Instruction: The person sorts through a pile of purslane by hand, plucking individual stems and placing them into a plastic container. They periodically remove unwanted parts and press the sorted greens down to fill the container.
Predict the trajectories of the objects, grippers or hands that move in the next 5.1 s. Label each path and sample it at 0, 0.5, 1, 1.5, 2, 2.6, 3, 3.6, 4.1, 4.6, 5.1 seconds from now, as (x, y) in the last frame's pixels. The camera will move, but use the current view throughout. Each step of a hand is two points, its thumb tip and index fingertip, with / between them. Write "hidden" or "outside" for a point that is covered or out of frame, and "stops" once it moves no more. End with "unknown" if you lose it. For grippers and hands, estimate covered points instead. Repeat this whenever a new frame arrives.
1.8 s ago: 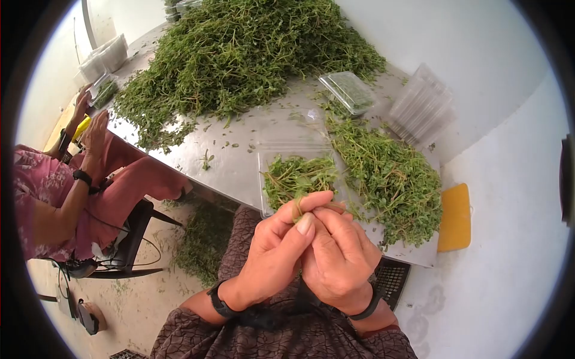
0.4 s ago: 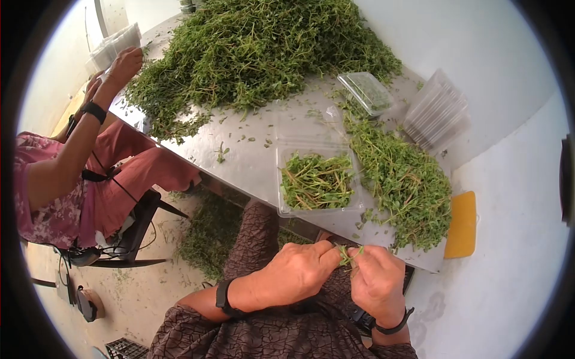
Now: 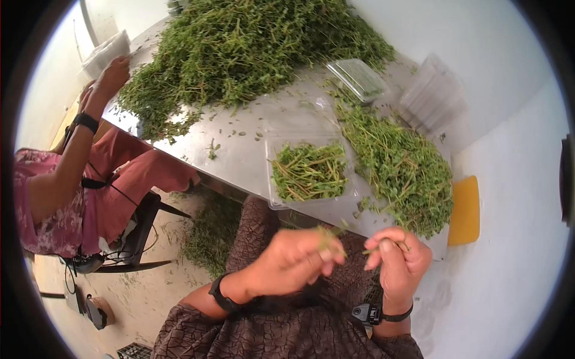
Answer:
small leafy bunch of purslane: hidden hidden hidden hidden hidden hidden hidden hidden hidden (430, 174) (452, 167)
left hand: (330, 249)/(336, 260) (337, 243)/(351, 234) (331, 243)/(334, 246) (324, 249)/(326, 247) (298, 188)/(317, 144) (252, 182)/(260, 160) (274, 180)/(278, 159) (298, 212)/(291, 193) (293, 213)/(283, 189) (294, 236)/(303, 226) (309, 241)/(317, 233)
right hand: (382, 242)/(372, 239) (346, 244)/(342, 229) (346, 248)/(347, 239) (358, 240)/(358, 234) (354, 177)/(362, 153) (315, 205)/(316, 177) (309, 206)/(313, 180) (332, 220)/(339, 192) (407, 209)/(409, 191) (422, 191)/(420, 184) (456, 170)/(455, 166)

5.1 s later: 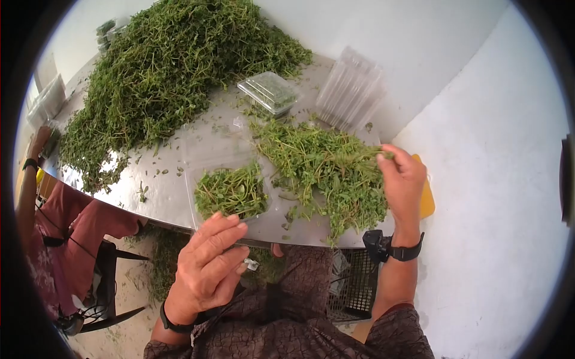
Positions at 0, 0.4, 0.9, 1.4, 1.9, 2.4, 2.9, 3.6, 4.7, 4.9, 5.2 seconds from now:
small leafy bunch of purslane: (376, 157) (408, 145) (374, 175) (365, 159) (370, 163) (383, 172) (311, 236) (285, 272) (274, 285) (272, 287) (259, 286)
left hand: (240, 264)/(243, 254) (262, 252)/(274, 239) (314, 235)/(312, 192) (314, 205)/(327, 191) (293, 222)/(307, 201) (328, 222)/(306, 169) (292, 254)/(296, 217) (274, 262)/(295, 244) (253, 289)/(261, 266) (246, 290)/(257, 269) (244, 301)/(249, 292)
right hand: (381, 159)/(379, 155) (416, 134)/(405, 133) (385, 159)/(368, 156) (377, 150)/(366, 147) (373, 152)/(369, 152) (387, 163)/(382, 159) (315, 227)/(307, 217) (279, 263)/(268, 259) (272, 278)/(264, 278) (265, 284)/(263, 280) (263, 294)/(265, 290)

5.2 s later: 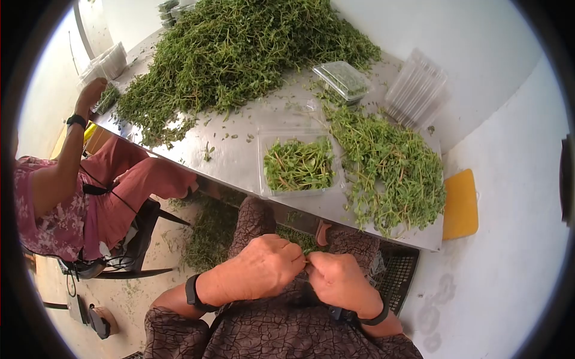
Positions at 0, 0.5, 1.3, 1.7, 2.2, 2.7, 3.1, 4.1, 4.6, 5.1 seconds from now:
small leafy bunch of purslane: (307, 260) (319, 286) hidden hidden hidden hidden hidden hidden hidden hidden
leafy purslane sprig: hidden hidden hidden hidden hidden hidden hidden hidden (414, 189) (426, 165)
left hand: (288, 273)/(296, 265) (301, 280)/(306, 277) (288, 170)/(302, 151) (284, 182)/(297, 160) (303, 198)/(316, 170) (306, 198)/(314, 170) (305, 197)/(311, 170) (277, 234)/(287, 220) (306, 248)/(321, 239) (374, 222)/(381, 207)
right hand: (308, 270)/(311, 266) (328, 278)/(316, 273) (347, 164)/(346, 144) (365, 178)/(364, 156) (347, 189)/(345, 164) (333, 193)/(335, 171) (328, 196)/(329, 168) (399, 223)/(410, 208) (412, 193)/(416, 189) (420, 167)/(417, 174)

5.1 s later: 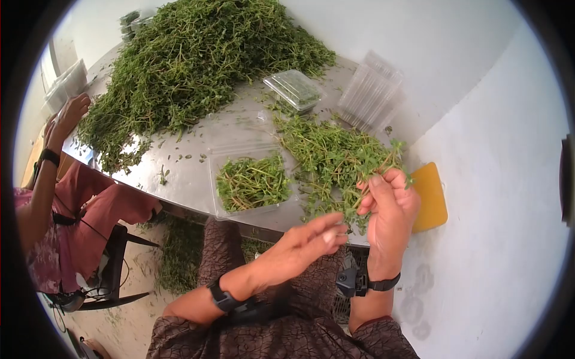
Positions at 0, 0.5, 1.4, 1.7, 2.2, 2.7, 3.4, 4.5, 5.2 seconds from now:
leafy purslane sprig: (381, 171) (351, 207) (300, 233) (297, 244) (292, 247) (280, 255) (279, 263) (270, 279) (264, 284)
left hand: (332, 233)/(339, 215) (336, 220)/(341, 191) (298, 236)/(308, 227) (295, 251)/(309, 239) (286, 249)/(294, 257) (288, 262)/(288, 275) (275, 270)/(275, 275) (252, 285)/(265, 272) (252, 294)/(261, 281)
right hand: (375, 174)/(371, 181) (344, 212)/(343, 213) (322, 253)/(340, 232) (315, 253)/(321, 247) (310, 259)/(317, 243) (295, 266)/(292, 249) (293, 270)/(282, 255) (280, 283)/(278, 277) (279, 284)/(275, 277)

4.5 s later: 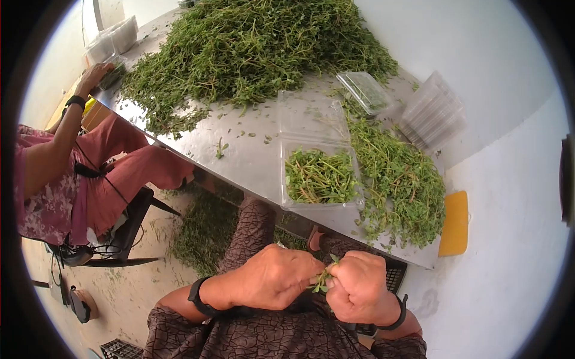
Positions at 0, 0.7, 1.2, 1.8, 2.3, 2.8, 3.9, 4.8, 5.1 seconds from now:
leafy purslane sprig: (324, 277) (319, 282) (293, 249) (271, 228) (278, 235) (275, 210) hidden hidden hidden
left hand: (303, 280)/(323, 270) (304, 291)/(318, 279) (287, 246)/(297, 249) (268, 227)/(280, 223) (267, 232)/(283, 227) (254, 203)/(283, 174) (258, 191)/(275, 166) (304, 214)/(293, 194) (308, 219)/(299, 199)
right hand: (332, 283)/(335, 277) (333, 283)/(335, 277) (359, 185)/(358, 181) (333, 147)/(326, 139) (327, 166)/(321, 156) (343, 178)/(344, 158) (329, 199)/(326, 174) (329, 199)/(326, 170) (318, 199)/(311, 176)

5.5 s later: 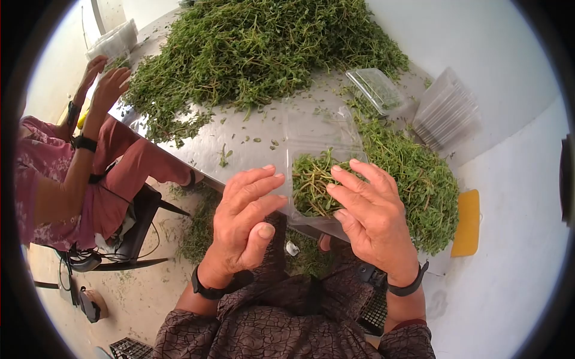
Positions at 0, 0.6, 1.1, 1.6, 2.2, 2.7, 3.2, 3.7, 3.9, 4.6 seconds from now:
long-stemmed purslane sprig: hidden hidden hidden hidden (429, 214) (408, 257) (374, 252) (358, 241) (356, 241) (355, 284)
left hand: (276, 224)/(281, 201) (326, 233)/(324, 190) (329, 227)/(323, 194) (316, 225)/(314, 199) (334, 249)/(343, 232) (389, 282)/(396, 241) (376, 261)/(389, 255) (370, 258)/(386, 261) (352, 249)/(372, 245) (348, 282)/(339, 296)
right hand: (339, 215)/(334, 190) (420, 233)/(424, 214) (415, 245)/(419, 227) (415, 225)/(414, 219) (436, 208)/(439, 201) (438, 245)/(436, 238) (402, 265)/(400, 259) (358, 273)/(360, 265) (376, 269)/(382, 256) (354, 287)/(354, 277)

